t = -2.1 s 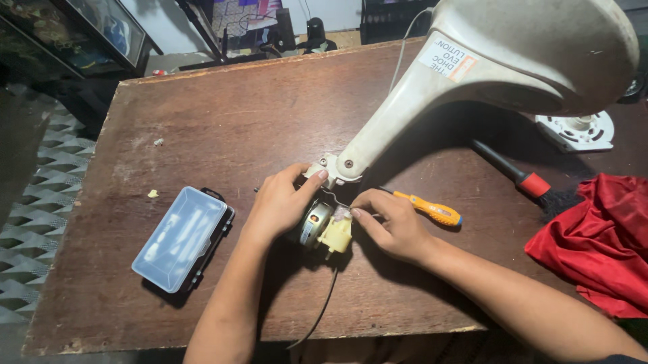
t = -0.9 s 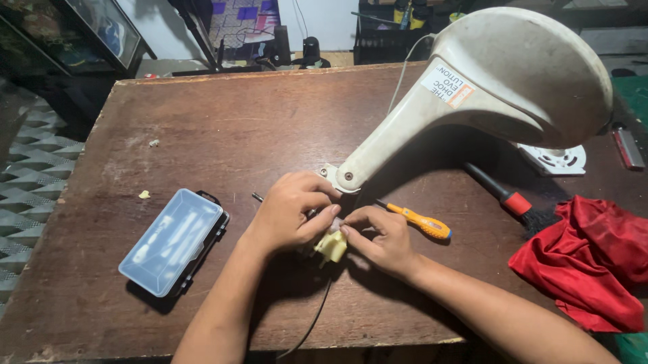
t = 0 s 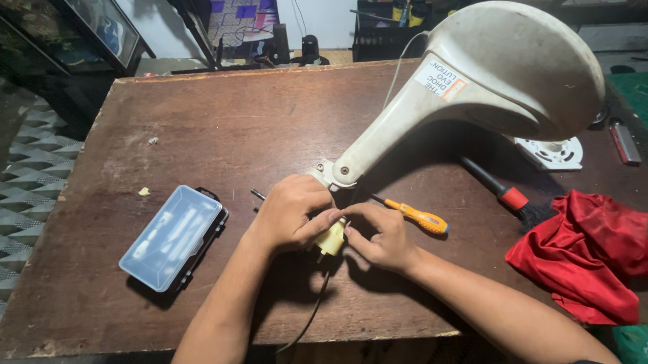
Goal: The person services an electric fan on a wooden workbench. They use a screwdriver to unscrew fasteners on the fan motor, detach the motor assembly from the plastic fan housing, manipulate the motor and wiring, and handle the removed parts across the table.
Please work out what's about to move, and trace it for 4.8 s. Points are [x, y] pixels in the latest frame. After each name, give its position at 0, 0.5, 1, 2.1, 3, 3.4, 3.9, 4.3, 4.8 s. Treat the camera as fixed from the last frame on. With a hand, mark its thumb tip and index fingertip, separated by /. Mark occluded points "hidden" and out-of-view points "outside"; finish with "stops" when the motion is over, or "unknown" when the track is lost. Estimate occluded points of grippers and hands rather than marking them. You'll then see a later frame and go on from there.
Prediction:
left hand: [339, 216]/[327, 211] [338, 219]/[330, 205] [382, 258]/[393, 224] outside [339, 262]/[334, 211] [337, 269]/[334, 216] [340, 270]/[338, 221] stops
right hand: [349, 229]/[345, 213] [348, 224]/[346, 207] [461, 204]/[476, 187] [540, 215]/[544, 196] [481, 158]/[477, 154] [363, 209]/[360, 212] [349, 220]/[347, 220] [352, 221]/[351, 220] [354, 225]/[349, 223]

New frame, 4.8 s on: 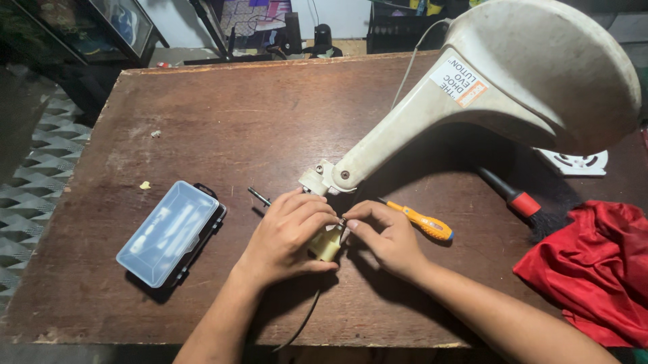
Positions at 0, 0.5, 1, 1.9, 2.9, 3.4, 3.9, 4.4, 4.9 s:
white electric fan body with motor: [449, 96] [447, 96] [447, 97] [448, 94] [452, 102] [449, 100] [451, 101] [457, 107] [481, 132]
orange-handled screwdriver: [415, 217] [415, 217] [415, 217] [415, 217] [411, 191] [384, 186] [379, 188] [377, 191] [381, 223]
left hand: [337, 267]/[334, 221] [335, 267]/[333, 220] [333, 263]/[332, 215] [333, 266]/[335, 218] [335, 268]/[346, 221] [335, 271]/[337, 225] [335, 271]/[339, 224] [332, 274]/[340, 230] [324, 280]/[338, 252]
right hand: [353, 224]/[348, 221] [344, 221]/[338, 212] [343, 210]/[348, 214] [344, 210]/[348, 211] [428, 199]/[432, 178] [399, 195]/[404, 173] [395, 195]/[399, 174] [409, 189]/[401, 176] [425, 223]/[401, 205]

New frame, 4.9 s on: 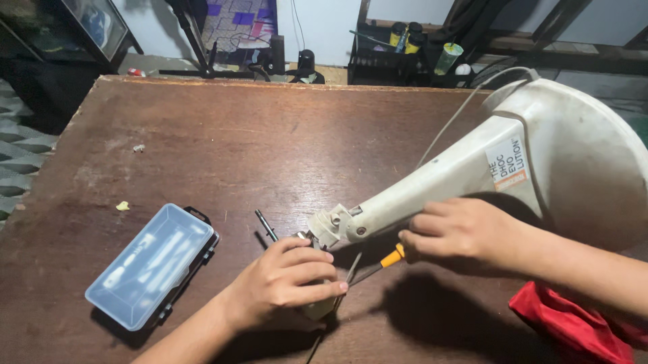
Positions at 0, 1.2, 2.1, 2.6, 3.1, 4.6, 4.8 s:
orange-handled screwdriver: [393, 258] [393, 260] [387, 263] [392, 261] [393, 262] [390, 268] [393, 271]
right hand: [429, 256]/[406, 238] [415, 267]/[405, 247] [414, 260]/[400, 244] [433, 257]/[404, 237] [423, 261]/[397, 239] [425, 262]/[406, 243] [426, 268]/[405, 249]

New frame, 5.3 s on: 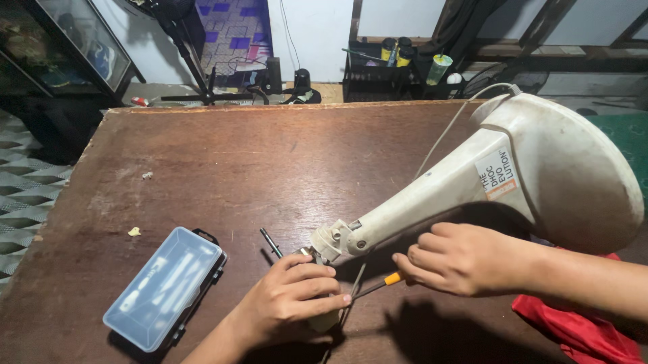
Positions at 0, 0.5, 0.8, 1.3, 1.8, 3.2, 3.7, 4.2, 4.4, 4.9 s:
right hand: [428, 272]/[407, 256] [420, 287]/[415, 262] [431, 277]/[405, 253] [419, 269]/[403, 250] [423, 271]/[406, 253] [413, 272]/[398, 252] [415, 271]/[400, 251] [422, 266]/[398, 248] [413, 288]/[407, 267] [412, 282]/[411, 267]

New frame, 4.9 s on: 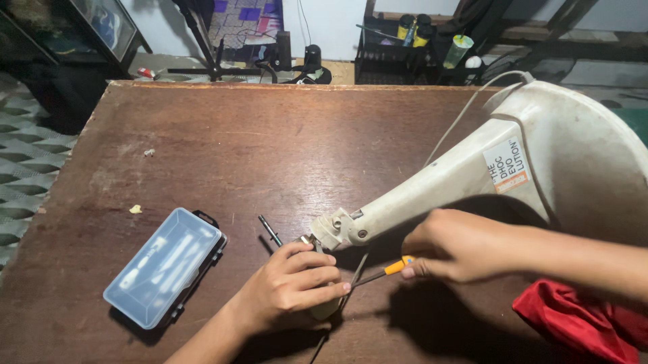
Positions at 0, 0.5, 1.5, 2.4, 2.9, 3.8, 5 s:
right hand: [411, 276]/[412, 260] [415, 274]/[407, 253] [428, 262]/[409, 243] [407, 277]/[419, 264] [410, 277]/[403, 251] [417, 275]/[414, 244] [430, 267]/[404, 249]

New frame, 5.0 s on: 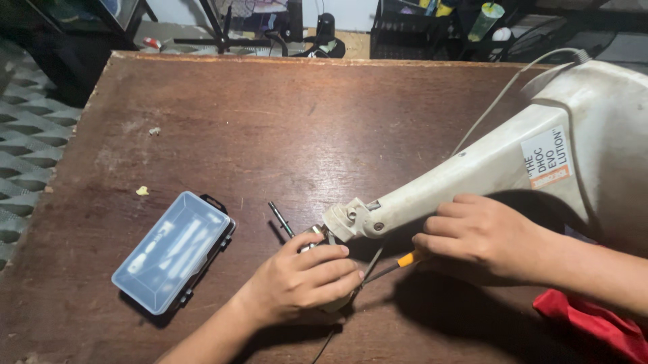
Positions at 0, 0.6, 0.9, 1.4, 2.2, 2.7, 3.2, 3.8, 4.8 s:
white electric fan body with motor: [524, 162] [522, 162] [520, 164] [517, 153] [522, 157] [512, 152] [514, 156] [527, 172] [539, 189]
orange-handled screwdriver: [408, 259] [405, 267] [409, 263] [410, 252] [407, 257] [404, 243] [401, 252] [404, 264] [413, 279]
left hand: [343, 290]/[358, 275] [339, 288]/[351, 277] [340, 285]/[352, 273] [347, 309]/[353, 270] [345, 314]/[354, 273] [344, 308]/[353, 264] [338, 309]/[348, 270] [337, 285]/[351, 275] [341, 285]/[353, 282]
right hand: [446, 260]/[419, 240] [431, 274]/[422, 250] [436, 271]/[425, 241] [430, 259]/[429, 236] [453, 261]/[425, 234] [438, 249]/[420, 226] [428, 254]/[419, 241] [419, 273]/[421, 253] [430, 303]/[433, 275]

